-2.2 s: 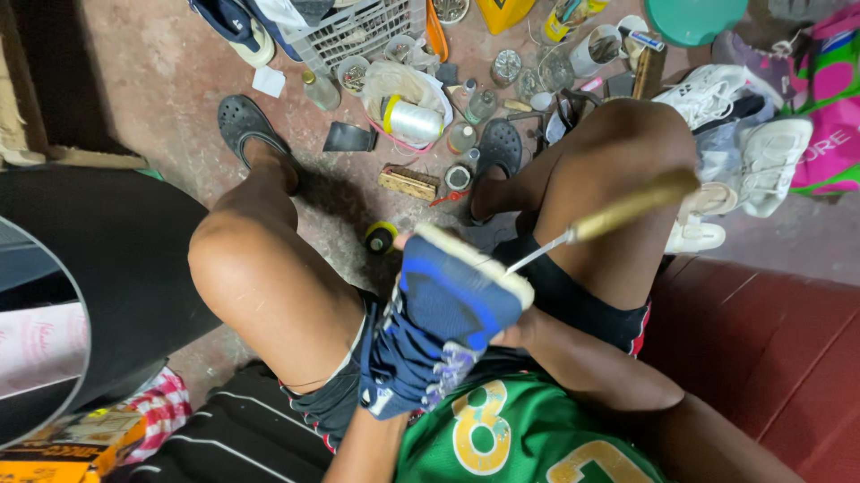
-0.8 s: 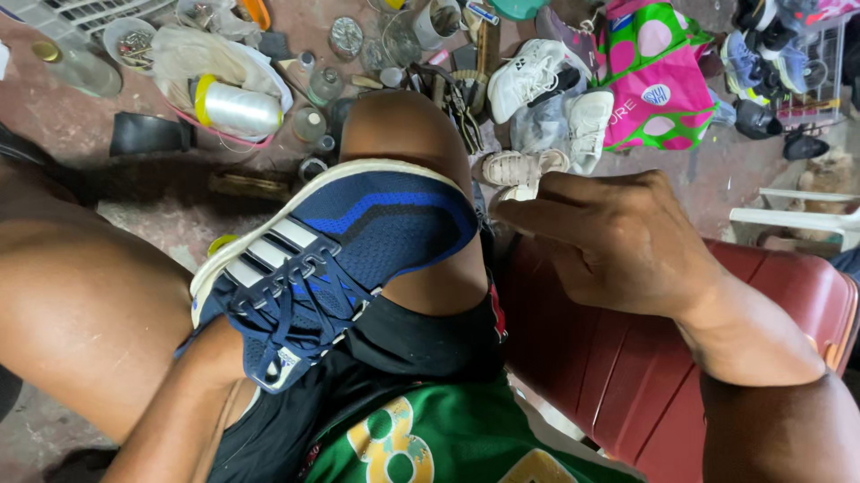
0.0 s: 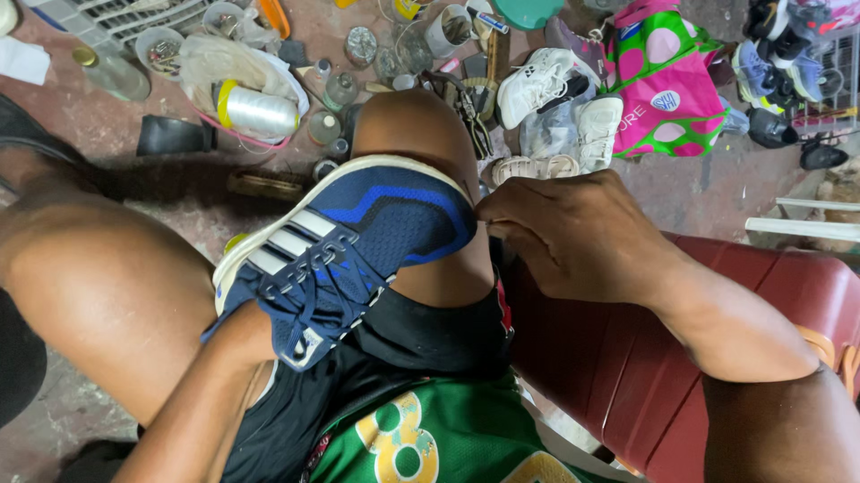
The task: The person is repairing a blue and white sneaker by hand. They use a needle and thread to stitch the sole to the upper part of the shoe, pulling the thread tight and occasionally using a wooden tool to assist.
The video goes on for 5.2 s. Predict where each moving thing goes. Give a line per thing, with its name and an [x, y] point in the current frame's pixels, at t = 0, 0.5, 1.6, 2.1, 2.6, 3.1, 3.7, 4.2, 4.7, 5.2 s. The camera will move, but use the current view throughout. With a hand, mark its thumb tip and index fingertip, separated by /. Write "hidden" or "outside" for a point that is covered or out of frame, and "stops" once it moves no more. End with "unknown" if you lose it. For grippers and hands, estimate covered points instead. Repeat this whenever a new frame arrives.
blue and white sneaker: [349, 252] [346, 250] [342, 236] [351, 292] [327, 311] [319, 316] [419, 276] stops
wooden-handled stitching awl: hidden hidden hidden [477, 239] [470, 228] [479, 218] hidden hidden [456, 234] [459, 233]
thin black thread: hidden hidden hidden [240, 370] [263, 370] [264, 369] [268, 379] [263, 361] [280, 347] [280, 347]
left hand: [336, 290]/[354, 262] [331, 314]/[343, 274] [333, 272]/[347, 242] [351, 314]/[353, 289] [335, 332]/[329, 305] [286, 408]/[260, 377] [462, 272]/[430, 200] [455, 256]/[433, 202] stops
right hand: [505, 227]/[489, 216] [507, 239]/[489, 221] [490, 232]/[480, 214] [486, 246]/[473, 226] [453, 250]/[495, 211] [449, 249]/[518, 210] [454, 273]/[457, 242] [444, 266]/[479, 233] [493, 236]/[474, 218] [488, 237]/[464, 206]

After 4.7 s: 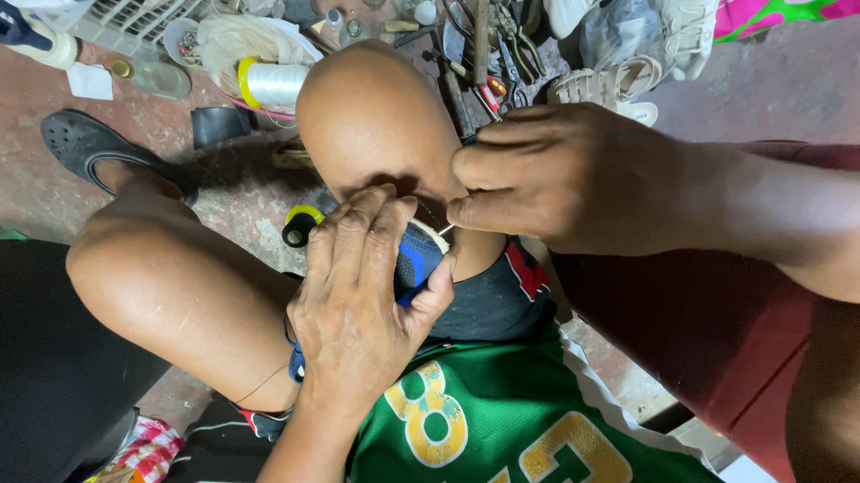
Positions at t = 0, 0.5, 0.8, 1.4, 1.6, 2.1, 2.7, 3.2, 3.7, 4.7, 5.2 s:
blue and white sneaker: [408, 271] [408, 274] [406, 274] [409, 283] [405, 266] [424, 285] [399, 276] [402, 294] [386, 291] [361, 285] [361, 285]
wooden-handled stitching awl: [450, 227] [447, 230] [454, 227] [467, 220] [462, 228] [451, 244] [481, 220] [508, 199] [506, 216] [515, 220] hidden
thin black thread: [269, 376] [262, 381] [260, 384] [453, 229] [461, 237] [443, 247] [457, 215] [449, 231] [464, 238] [438, 256] hidden
left hand: [448, 251]/[404, 196] [448, 250]/[405, 198] [447, 251]/[400, 203] [442, 278]/[408, 207] [447, 245]/[423, 199] [422, 226]/[413, 215] [440, 228]/[426, 222] [422, 218]/[413, 205] [461, 249]/[445, 233] [407, 298]/[384, 274] [434, 253]/[433, 208]
right hand: [497, 222]/[469, 205] [485, 228]/[448, 199] [457, 239]/[496, 193] [487, 229]/[513, 204] [485, 239]/[480, 218] [486, 243]/[472, 236] [483, 178]/[459, 171] [464, 220]/[467, 224] [485, 212]/[471, 220] [458, 251]/[449, 242] [492, 211]/[483, 204]

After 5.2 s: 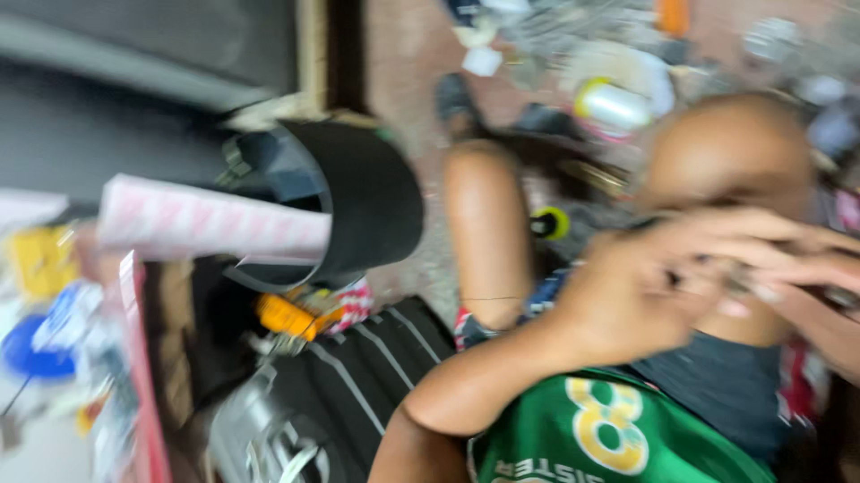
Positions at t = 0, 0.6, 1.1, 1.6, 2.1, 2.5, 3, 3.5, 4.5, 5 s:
blue and white sneaker: [551, 288] [551, 288] [551, 288] [551, 288] [551, 288] [551, 288] [551, 288] [551, 288] [551, 288] [605, 292]
wooden-handled stitching awl: hidden hidden [845, 294] [825, 295] [833, 304] hidden hidden hidden hidden hidden
thin black thread: hidden hidden [762, 276] [734, 263] [750, 267] [720, 278] [497, 298] [518, 292] [563, 280] [521, 288]
left hand: [732, 268]/[763, 230] [743, 307]/[794, 255] [729, 285]/[775, 244] [750, 265]/[767, 235] [747, 276]/[762, 240] [502, 310]/[495, 262] [495, 320]/[492, 319] [499, 316]/[483, 340] [522, 308]/[517, 296] [547, 317]/[547, 312]
right hand: [764, 294]/[756, 282] [778, 291]/[781, 290] [766, 284]/[763, 269] [749, 272]/[743, 271] [747, 268]/[774, 266] [769, 260]/[787, 264] [819, 249]/[819, 244] [821, 238]/[826, 247] [789, 252]/[797, 259] [784, 250]/[791, 257]

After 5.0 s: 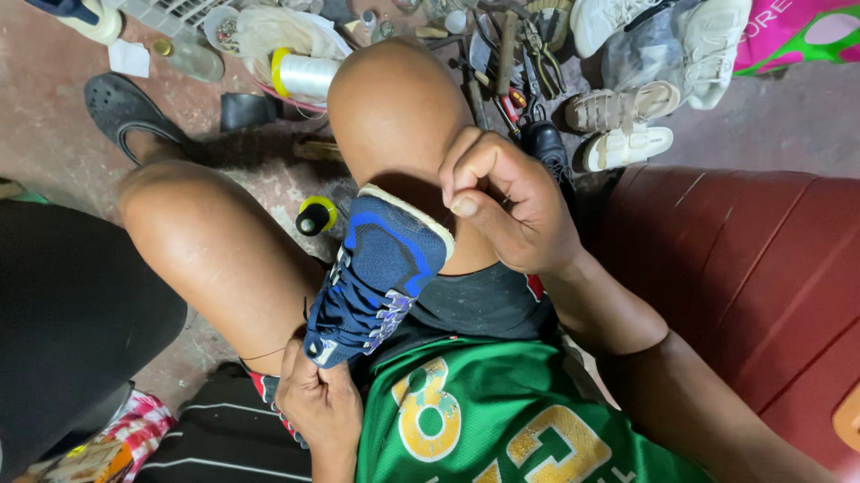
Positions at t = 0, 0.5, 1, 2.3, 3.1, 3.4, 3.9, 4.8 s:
blue and white sneaker: [379, 275] [361, 288] [374, 276] [379, 274] [390, 275] [398, 269] [397, 279] [408, 252]
wooden-handled stitching awl: hidden [467, 224] [468, 215] [486, 200] [484, 209] [501, 212] hidden hidden
thin black thread: [269, 352] [275, 349] [287, 351] [288, 362] [291, 367] [291, 329] [307, 339] [268, 355]
left hand: [333, 341]/[332, 333] [343, 346]/[339, 328] [356, 346]/[354, 334] [333, 358]/[330, 360] [230, 403]/[225, 417] [349, 346]/[332, 340] [373, 356]/[350, 380] [455, 240]/[366, 154]
right hand: [454, 200]/[463, 200] [423, 262]/[441, 238] [425, 233]/[441, 221] [436, 197]/[454, 193] [437, 207]/[453, 199] [449, 195]/[463, 196] [435, 210]/[454, 205] [408, 217]/[419, 211]

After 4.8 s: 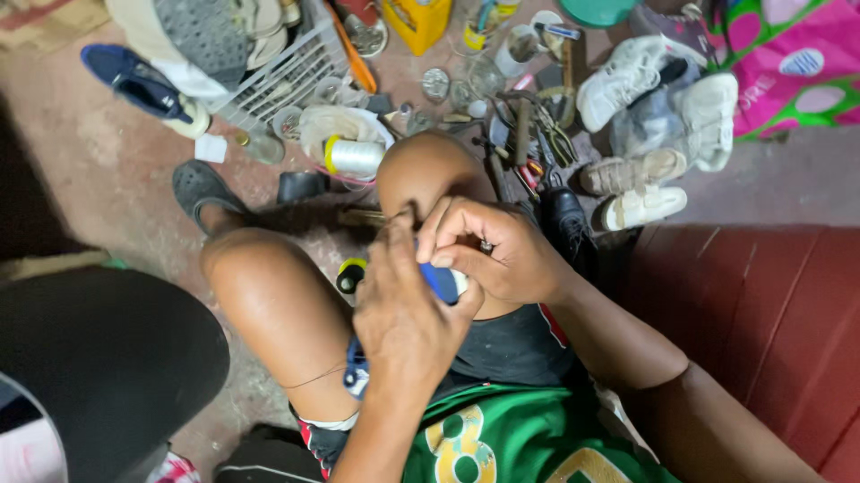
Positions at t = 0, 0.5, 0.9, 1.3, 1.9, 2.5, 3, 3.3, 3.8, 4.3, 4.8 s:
blue and white sneaker: [437, 284] [394, 323] [382, 330] [371, 347] [407, 331] [428, 298] [402, 339] [401, 336] [414, 330] [410, 328] [417, 330]
thin black thread: [316, 377] [316, 377] [316, 377] [302, 407] [285, 393] [456, 298] [393, 343] [356, 369] [297, 411] [304, 405] [311, 410]
left hand: [475, 278]/[402, 208] [405, 333]/[368, 223] [383, 351]/[358, 229] [405, 357]/[349, 241] [444, 337]/[365, 218] [483, 312]/[386, 208] [336, 384]/[336, 328] [357, 395]/[353, 406] [341, 388]/[344, 375] [367, 389]/[356, 406] [365, 401]/[355, 426]
right hand: [436, 257]/[445, 252] [483, 214]/[485, 216] [475, 237]/[462, 226] [394, 309]/[384, 311] [427, 300]/[404, 306] [474, 295]/[477, 284] [483, 303]/[485, 302] [486, 290]/[484, 285] [479, 289]/[480, 291] [460, 288]/[466, 280] [468, 283]/[466, 280]

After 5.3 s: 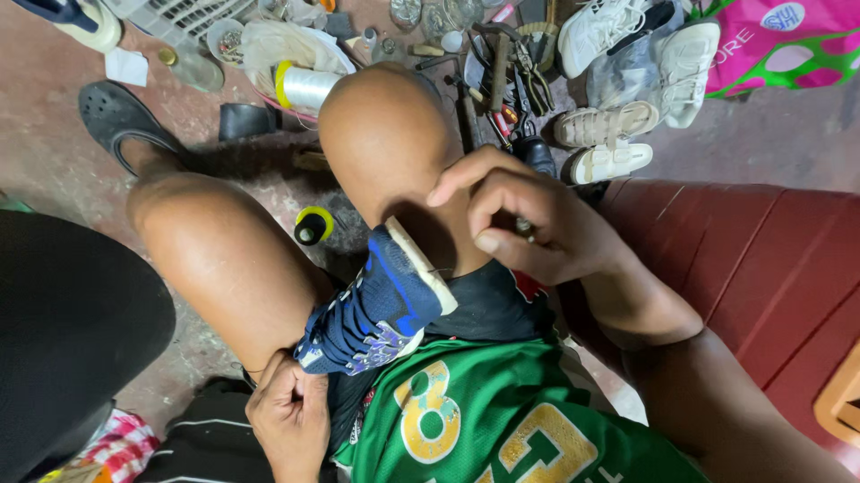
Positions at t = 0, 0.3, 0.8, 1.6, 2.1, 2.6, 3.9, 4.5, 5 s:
wooden-handled stitching awl: [523, 228] [516, 247] [501, 255] [485, 260] [487, 284] hidden [481, 243] hidden hidden
thin black thread: [258, 372] [430, 277] [426, 277] [422, 283] [271, 362] [265, 367] [245, 406] [221, 416] [229, 401]
left hand: [319, 359]/[307, 379] [318, 356]/[307, 372] [325, 350]/[312, 366] [326, 352]/[310, 373] [328, 351]/[314, 363] [323, 365]/[309, 394] [387, 359]/[367, 211] [393, 331]/[361, 203] [382, 323]/[365, 197]
right hand: [483, 240]/[486, 239] [467, 264]/[448, 231] [442, 280]/[440, 252] [436, 275]/[440, 270] [450, 283]/[457, 280] [440, 260]/[447, 257] [487, 214]/[465, 223] [354, 283]/[343, 276] [354, 268]/[358, 259]

